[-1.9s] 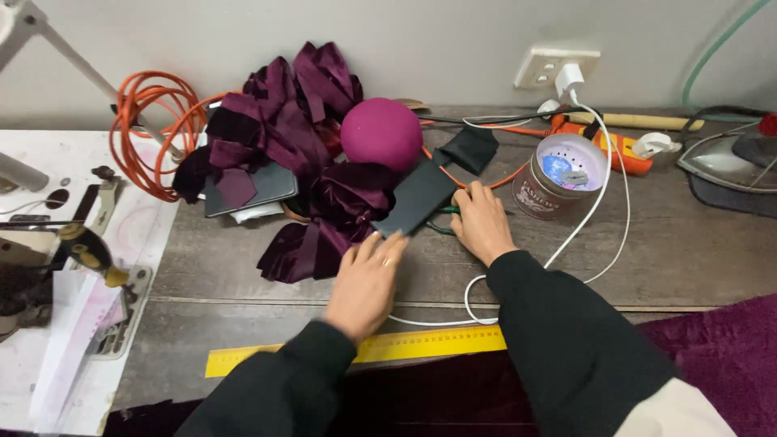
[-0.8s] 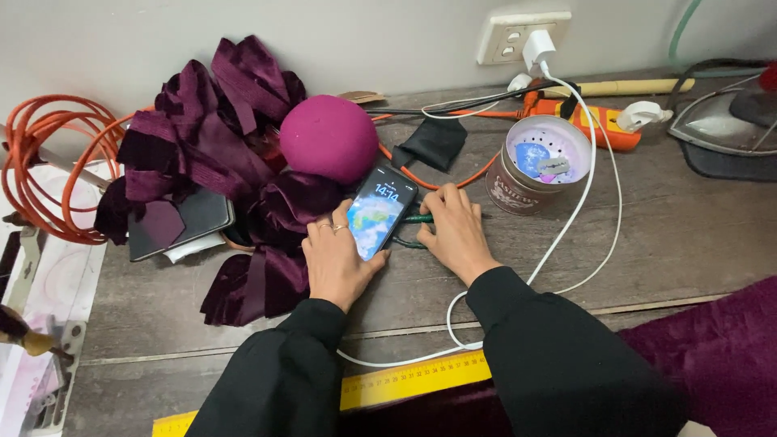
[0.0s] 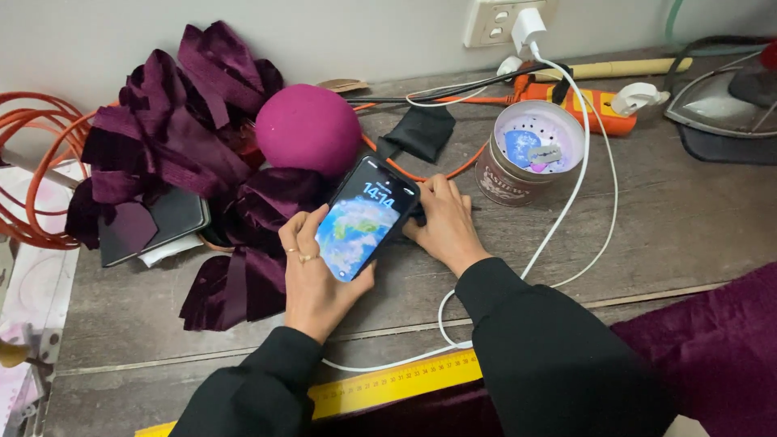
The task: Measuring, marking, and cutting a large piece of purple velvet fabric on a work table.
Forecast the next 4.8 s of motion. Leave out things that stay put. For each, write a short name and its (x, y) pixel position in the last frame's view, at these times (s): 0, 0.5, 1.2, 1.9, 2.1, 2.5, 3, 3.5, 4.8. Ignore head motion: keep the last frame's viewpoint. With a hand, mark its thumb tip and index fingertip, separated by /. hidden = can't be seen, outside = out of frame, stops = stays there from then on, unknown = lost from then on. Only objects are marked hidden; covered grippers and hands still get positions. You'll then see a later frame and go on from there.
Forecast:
black smartphone: (365, 218) (378, 224) (376, 228) (374, 238) (364, 233) (324, 221) (357, 218) (344, 215) (344, 215)
large green-handled tailor's scissors: (439, 225) hidden hidden hidden hidden (441, 223) (584, 307) outside hidden
left hand: (367, 267)/(323, 203) (380, 271)/(331, 211) (373, 272)/(327, 217) (375, 288)/(311, 242) (369, 285)/(302, 236) (337, 275)/(285, 211) (364, 264)/(331, 208) (401, 303)/(382, 254) (473, 393)/(456, 371)
right hand: (411, 224)/(416, 208) (410, 220)/(415, 203) (408, 219)/(417, 203) (402, 217)/(409, 201) (396, 217)/(407, 189) (421, 232)/(418, 218) (696, 401)/(695, 362) outside unknown

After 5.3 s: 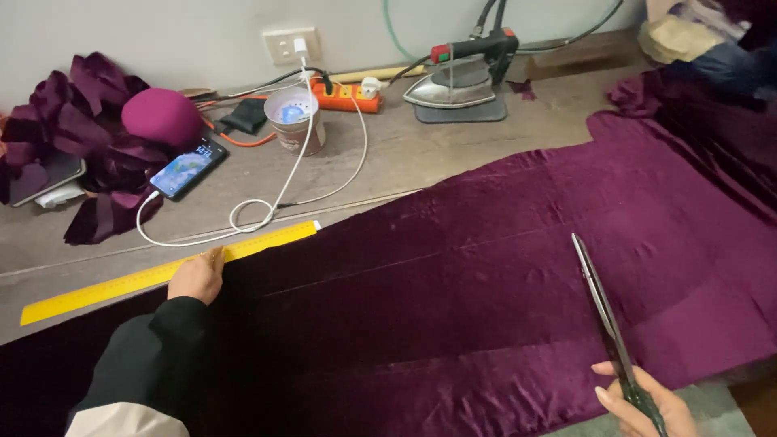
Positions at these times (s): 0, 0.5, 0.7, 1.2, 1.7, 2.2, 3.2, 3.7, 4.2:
large green-handled tailor's scissors: (616, 346) (593, 336) (595, 340) (593, 361) (727, 426) outside outside outside outside
long yellow ruler: (170, 272) (163, 267) (163, 264) (218, 238) hidden hidden hidden hidden hidden
left hand: (223, 256)/(220, 250) (234, 256)/(221, 238) (227, 255)/(219, 237) (325, 225)/(324, 226) (533, 289)/(535, 282) (752, 317)/(758, 312) (764, 329)/outside (764, 332)/outside (772, 330)/outside
right hand: (600, 396)/(593, 372) (579, 387)/(569, 362) (580, 391)/(571, 367) (569, 394)/(572, 375) (702, 435)/outside outside outside unknown

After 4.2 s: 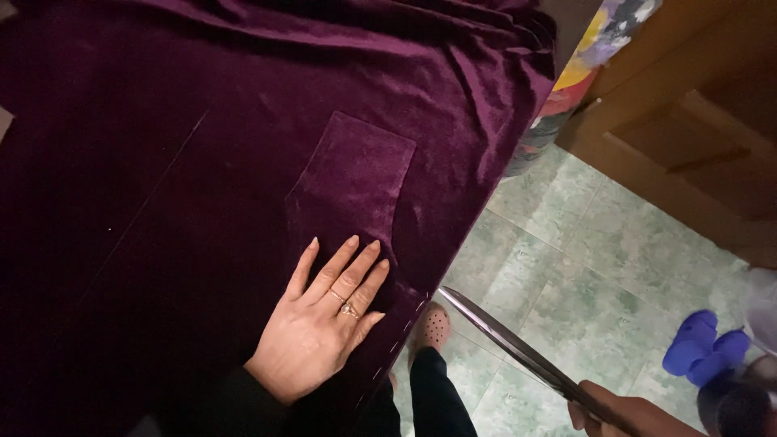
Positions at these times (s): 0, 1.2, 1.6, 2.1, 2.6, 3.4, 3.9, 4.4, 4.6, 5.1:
large green-handled tailor's scissors: (546, 373) (535, 380) (536, 374) (534, 352) (532, 334) (520, 342) (520, 313) (519, 261) (521, 253) (519, 250)
left hand: (388, 313)/(392, 262) (438, 249)/(393, 176) (420, 225)/(393, 160) (350, 262)/(340, 217) (366, 160)/(367, 158) (359, 175)/(356, 157) (356, 175)/(352, 144) (362, 171)/(358, 143) (364, 172)/(360, 145) (339, 170)/(340, 139)
right hand: (577, 423)/(578, 430) (560, 407)/(568, 412) (562, 418)/(573, 423) unknown

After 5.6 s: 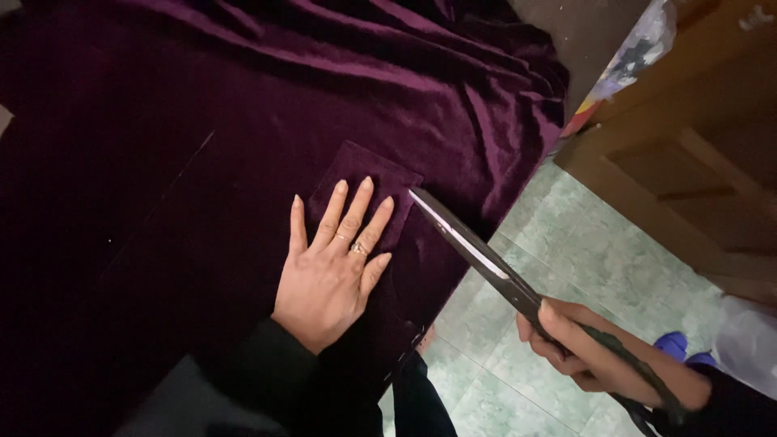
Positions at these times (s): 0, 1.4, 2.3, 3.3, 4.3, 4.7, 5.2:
large green-handled tailor's scissors: (517, 291) (534, 423) (525, 431) (538, 423) stops
right hand: (537, 304)/(525, 352) outside outside/(505, 429) outside outside outside outside

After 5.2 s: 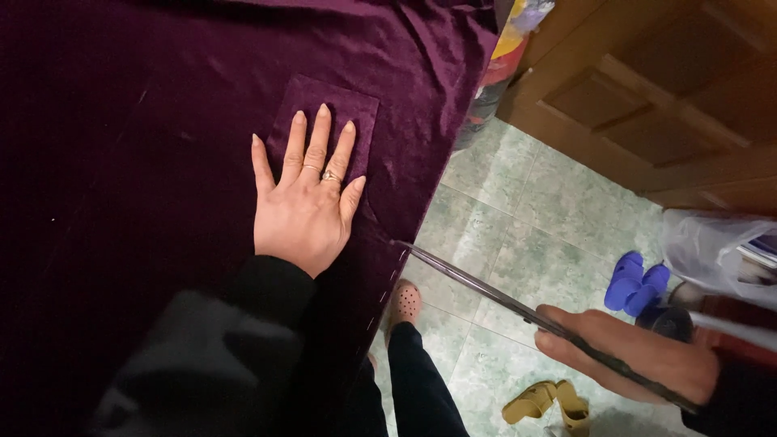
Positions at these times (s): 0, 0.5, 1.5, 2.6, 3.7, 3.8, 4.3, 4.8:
large green-handled tailor's scissors: (524, 312) (508, 313) (500, 334) (473, 341) (448, 342) (449, 343) (443, 343) (433, 332)
right hand: (533, 343)/(558, 359) (512, 338)/(534, 361) (499, 361)/(530, 390) (469, 368)/(495, 397) (438, 362)/(454, 399) (439, 364)/(462, 403) (435, 358)/(458, 403) (423, 352)/(438, 394)

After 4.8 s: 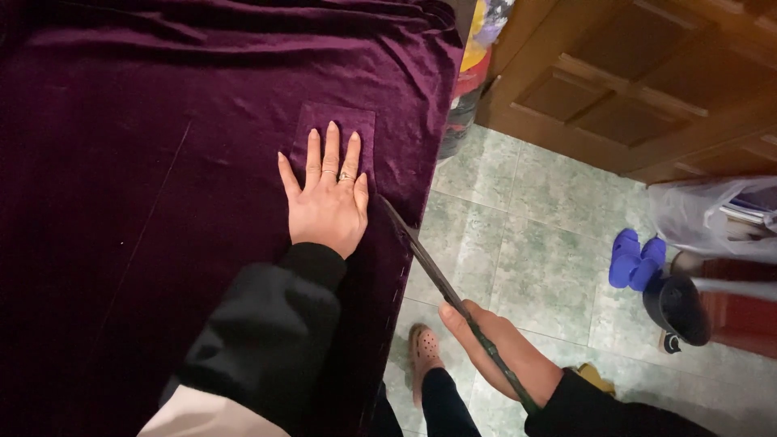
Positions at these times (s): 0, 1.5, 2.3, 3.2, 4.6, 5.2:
large green-handled tailor's scissors: (447, 291) (425, 289) (412, 283) (399, 272) (391, 258) (388, 253)
right hand: (441, 308)/(460, 343) (414, 306)/(422, 350) (399, 292)/(406, 337) (386, 278)/(374, 311) (377, 260)/(397, 311) (377, 255)/(381, 310)

